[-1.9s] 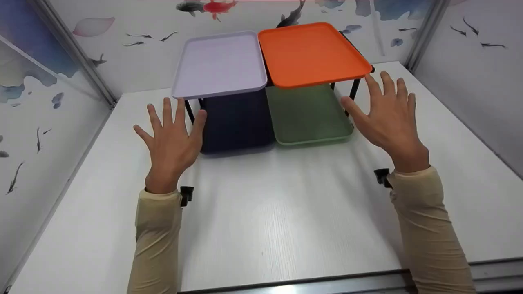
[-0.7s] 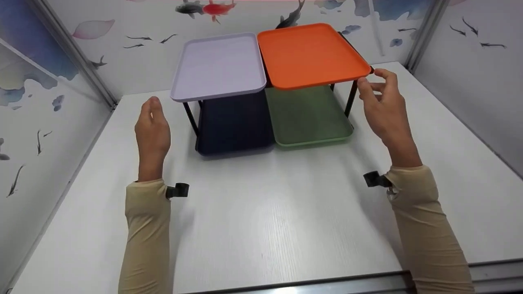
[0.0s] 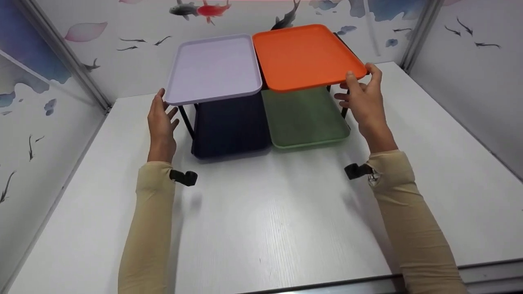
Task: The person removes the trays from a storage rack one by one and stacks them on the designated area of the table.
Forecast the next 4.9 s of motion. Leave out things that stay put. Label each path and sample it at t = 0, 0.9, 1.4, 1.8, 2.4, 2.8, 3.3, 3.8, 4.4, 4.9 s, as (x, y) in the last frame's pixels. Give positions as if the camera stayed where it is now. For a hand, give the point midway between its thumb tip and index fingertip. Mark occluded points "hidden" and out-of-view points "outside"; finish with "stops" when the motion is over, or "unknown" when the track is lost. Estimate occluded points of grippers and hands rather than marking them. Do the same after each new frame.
orange tray: (307, 56) (308, 56) (317, 58) (324, 63) (339, 70) (343, 79) (349, 88) (350, 90) (347, 95) (343, 99)
right hand: (360, 69) (361, 70) (376, 69) (389, 73) (417, 82) (425, 92) (435, 100) (439, 101) (438, 101) (434, 102)

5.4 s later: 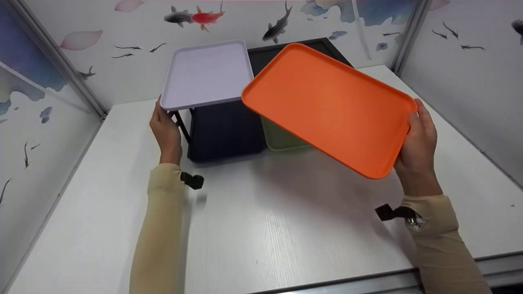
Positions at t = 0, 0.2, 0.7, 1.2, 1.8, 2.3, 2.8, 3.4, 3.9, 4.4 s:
orange tray: (329, 107) (326, 109) (323, 113) (317, 118) (312, 126) (306, 132) (302, 139) (300, 143) (298, 153) (294, 159)
right hand: (417, 103) (414, 103) (411, 104) (404, 104) (395, 107) (389, 108) (383, 110) (378, 111) (371, 113) (362, 118)

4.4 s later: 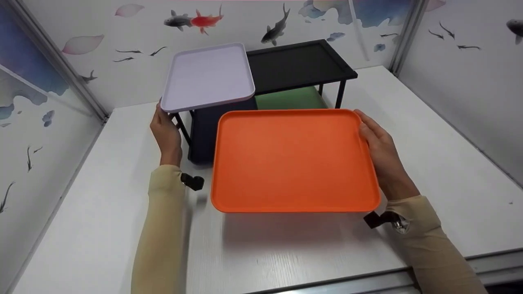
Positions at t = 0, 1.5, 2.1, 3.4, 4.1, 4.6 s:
orange tray: (293, 159) (284, 176) (285, 178) (285, 186) (284, 191) (283, 194)
right hand: (360, 117) (340, 130) (339, 132) (334, 137) (332, 145) (333, 153)

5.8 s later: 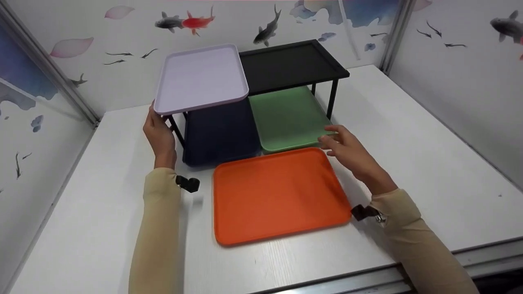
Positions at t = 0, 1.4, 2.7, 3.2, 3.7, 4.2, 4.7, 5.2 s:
lavender tray: (201, 78) (201, 78) (218, 80) (219, 81) (233, 83) (255, 81) (281, 77) (299, 81)
right hand: (324, 133) (247, 88) (266, 85) (268, 88) (288, 88) (317, 88) (348, 84) (371, 89)

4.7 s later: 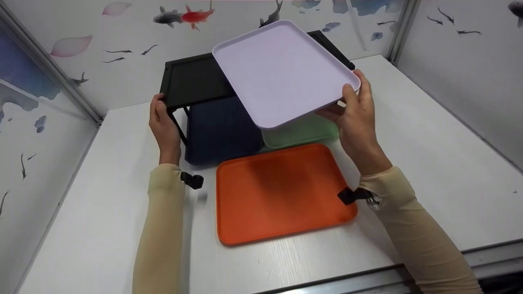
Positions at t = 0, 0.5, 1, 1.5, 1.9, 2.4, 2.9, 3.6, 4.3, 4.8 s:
lavender tray: (283, 72) (302, 75) (314, 81) (321, 88) (321, 91) (318, 111) (315, 117) (309, 124) (304, 129) (302, 132)
right hand: (353, 78) (377, 83) (391, 91) (400, 95) (401, 95) (400, 100) (396, 101) (390, 101) (385, 103) (382, 104)

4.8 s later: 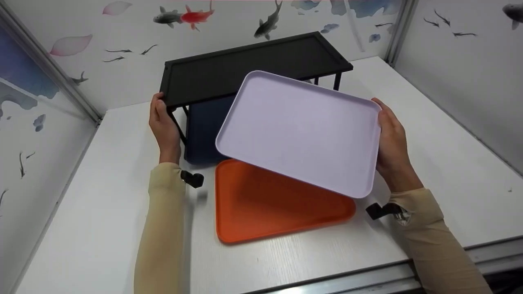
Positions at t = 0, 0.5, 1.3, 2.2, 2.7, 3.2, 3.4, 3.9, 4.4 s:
lavender tray: (301, 131) (298, 135) (294, 142) (290, 156) (290, 161) (290, 166) (291, 168) (291, 172) (290, 177)
right hand: (380, 103) (377, 104) (370, 106) (356, 113) (353, 115) (349, 118) (347, 120) (344, 123) (341, 125)

